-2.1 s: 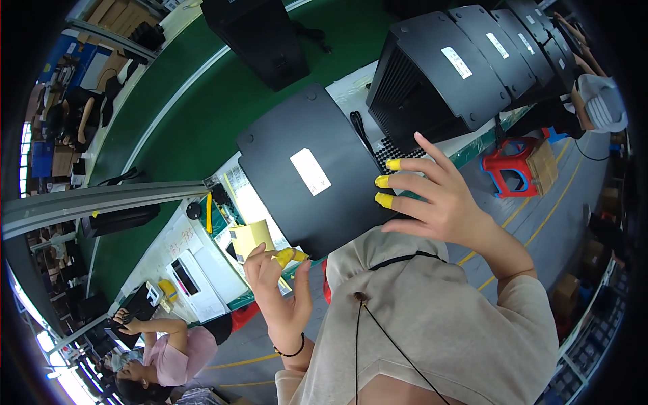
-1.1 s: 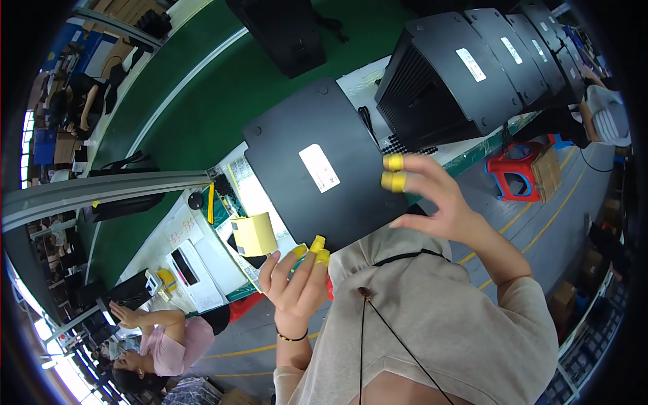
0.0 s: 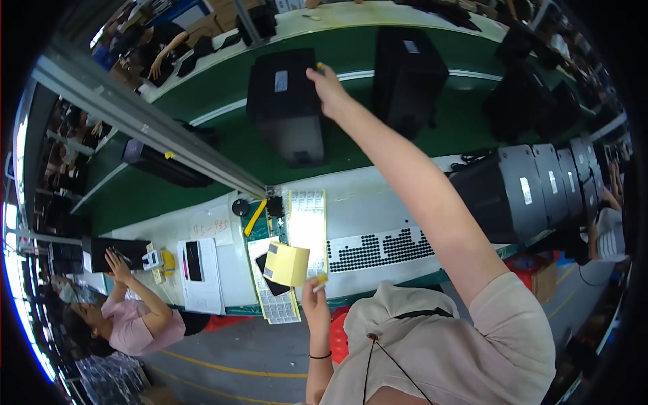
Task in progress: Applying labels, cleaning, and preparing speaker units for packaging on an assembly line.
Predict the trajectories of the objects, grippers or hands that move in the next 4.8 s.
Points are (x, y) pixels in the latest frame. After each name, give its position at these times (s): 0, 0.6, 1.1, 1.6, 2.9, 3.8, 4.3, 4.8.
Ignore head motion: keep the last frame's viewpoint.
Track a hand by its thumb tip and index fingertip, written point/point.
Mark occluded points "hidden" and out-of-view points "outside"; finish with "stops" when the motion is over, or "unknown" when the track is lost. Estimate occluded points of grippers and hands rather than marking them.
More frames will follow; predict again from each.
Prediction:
black speaker unit: (287, 106) (321, 115) stops
red plastic stool: (339, 334) (339, 334) (343, 332) (350, 345) (386, 295) stops
left hand: (321, 290)/(318, 282) (367, 368)/(368, 358) (355, 330)/(339, 322) (348, 334)/(337, 323) (276, 228)/(276, 221) (275, 216)/(268, 210) (395, 252)/(390, 241) (398, 256)/(394, 245)
right hand: (303, 71)/(312, 66) (370, 174)/(368, 164) (406, 270)/(404, 261) (402, 268)/(398, 258) (408, 293)/(408, 291) (408, 287)/(407, 286) (404, 257)/(404, 252) (403, 260)/(405, 256)

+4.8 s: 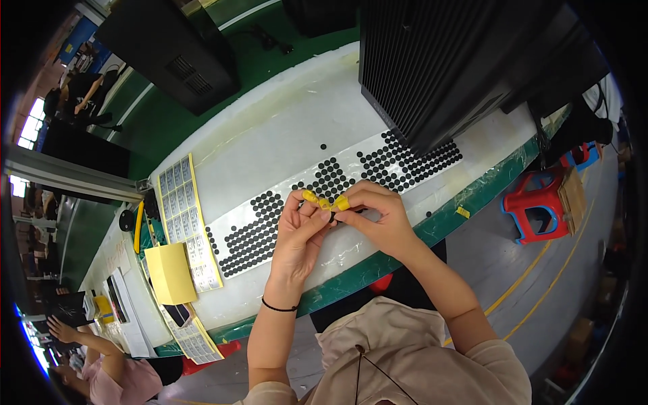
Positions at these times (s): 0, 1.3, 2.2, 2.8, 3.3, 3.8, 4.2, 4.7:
small black plastic piece: (332, 217) (357, 215) (501, 140) (528, 102) (525, 100) (524, 99) (524, 99) hidden
left hand: (325, 213)/(311, 195) (351, 216)/(351, 219) unknown
right hand: (340, 219)/(338, 209) (367, 228)/(373, 219) (502, 146)/(502, 146) (528, 109)/(530, 111) (522, 106)/(525, 105) stops

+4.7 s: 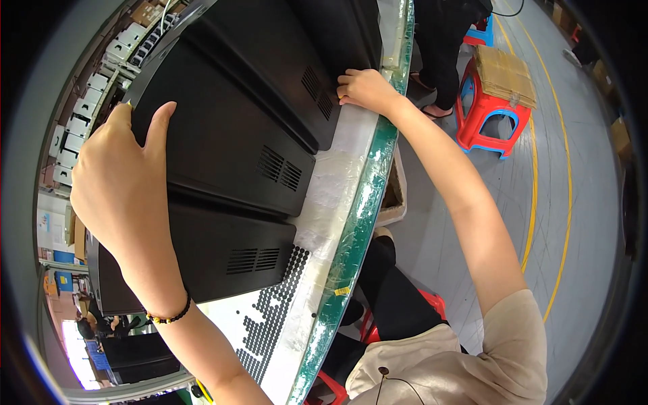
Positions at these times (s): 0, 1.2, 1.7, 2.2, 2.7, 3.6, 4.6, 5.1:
black speaker unit: (142, 356) (142, 356) (142, 356) (142, 356) (142, 356) (142, 356) (131, 341) (132, 341)
left hand: (170, 108)/(124, 120) (170, 110)/(131, 125) (190, 279)/(184, 277) (262, 326)/(264, 324) (272, 333)/(273, 332) (265, 354)/(267, 352) (112, 354)/(129, 353) (108, 358)/(118, 360)
right hand: (344, 102)/(347, 96) (345, 99)/(344, 90) (349, 99)/(342, 80) (356, 117)/(356, 99) (366, 99)/(370, 89) (354, 89)/(360, 80) (297, 351)/(289, 356) (199, 303)/(199, 301)

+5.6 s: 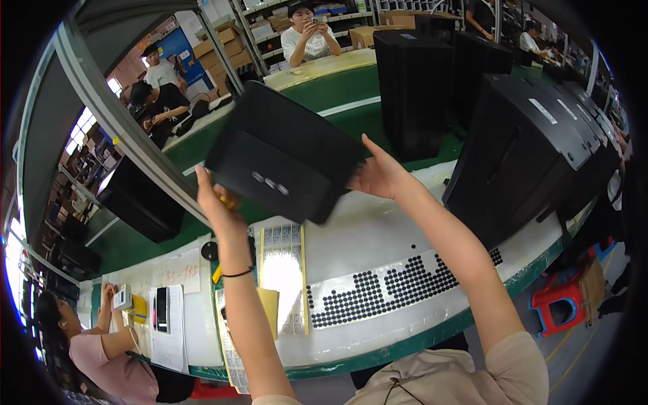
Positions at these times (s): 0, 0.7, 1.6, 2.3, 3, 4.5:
black speaker unit: (285, 152) (345, 193) (370, 206) stops
round black rubber foot pad: hidden hidden hidden (418, 264) (454, 215) (463, 187)
left hand: (198, 170)/(217, 163) (300, 204)/(240, 185) (321, 298)/(318, 291) stops
right hand: (361, 136)/(341, 166) (375, 139)/(359, 131) (447, 239)/(447, 229) (429, 275)/(422, 269) (458, 217)/(463, 214) (487, 181)/(492, 181)

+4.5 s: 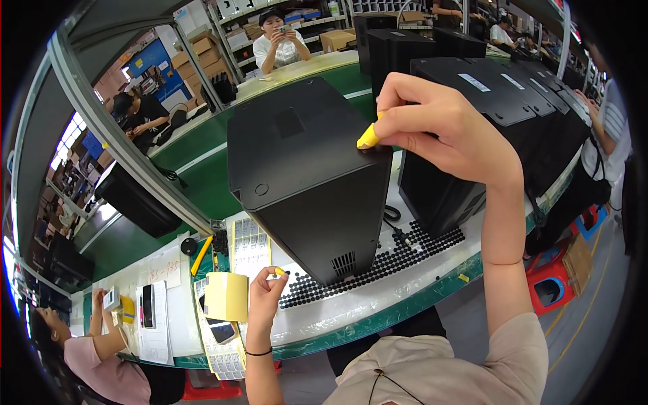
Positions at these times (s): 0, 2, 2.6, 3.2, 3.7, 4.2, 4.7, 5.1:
round black rubber foot pad: (288, 272) (273, 273) (234, 245) (223, 117) (245, 98) (248, 107) hidden hidden
round black rubber foot pad: hidden (286, 212) (273, 183) (262, 191) (257, 194) (257, 197) (277, 183) hidden
left hand: (287, 277)/(283, 275) (267, 279)/(254, 277) (226, 247)/(220, 246) (221, 121)/(222, 121) (244, 99)/(243, 100) (241, 113)/(239, 114) (182, 266)/(181, 271) (227, 304)/(212, 305)
right hand: (387, 141)/(388, 139) (288, 230)/(295, 217) (274, 180)/(283, 168) (284, 216)/(283, 187) (283, 218)/(286, 192) (287, 223)/(288, 195) (299, 318)/(296, 322) (222, 282)/(224, 259)

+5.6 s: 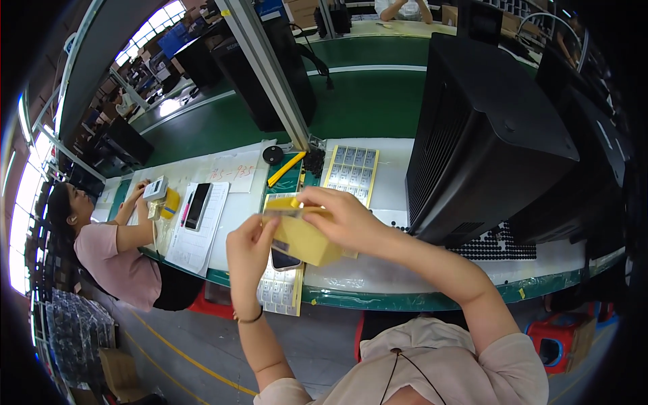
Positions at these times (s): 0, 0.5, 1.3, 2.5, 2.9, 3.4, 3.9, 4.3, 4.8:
black speaker unit: (481, 142) (481, 142) (481, 142) (505, 202) (504, 202) (482, 202) (494, 115) (449, 100) (454, 60)
yellow label backing sheet: (302, 233) (371, 291) (561, 195) (529, 339) (529, 340) (528, 335) (552, 220) (446, 235) (390, 228)
silver product label: (283, 212) (350, 169) (519, 70) (567, 200) (567, 200) (556, 194) (516, 64) hidden hidden
round black rubber foot pad: (562, 142) (562, 142) (562, 142) (577, 289) (576, 290) (559, 289) (541, 109) hidden hidden
round black rubber foot pad: hidden hidden hidden (511, 80) (511, 79) (466, 73) hidden hidden hidden
left hand: (276, 222)/(270, 223) (364, 268)/(350, 276) (468, 169)/(474, 142) (458, 309)/(425, 331) (458, 311)/(430, 328) (455, 315)/(432, 321) (440, 182)/(431, 174) (356, 233)/(340, 241) (354, 220)/(341, 229)
right hand: (308, 218)/(301, 204) (392, 249)/(384, 249) (530, 55)/(522, 45) (560, 175)/(567, 136) (558, 174)/(564, 136) (549, 172)/(555, 137) (552, 155)/(542, 94) (470, 14)/(473, 12) (447, 24)/(463, 21)

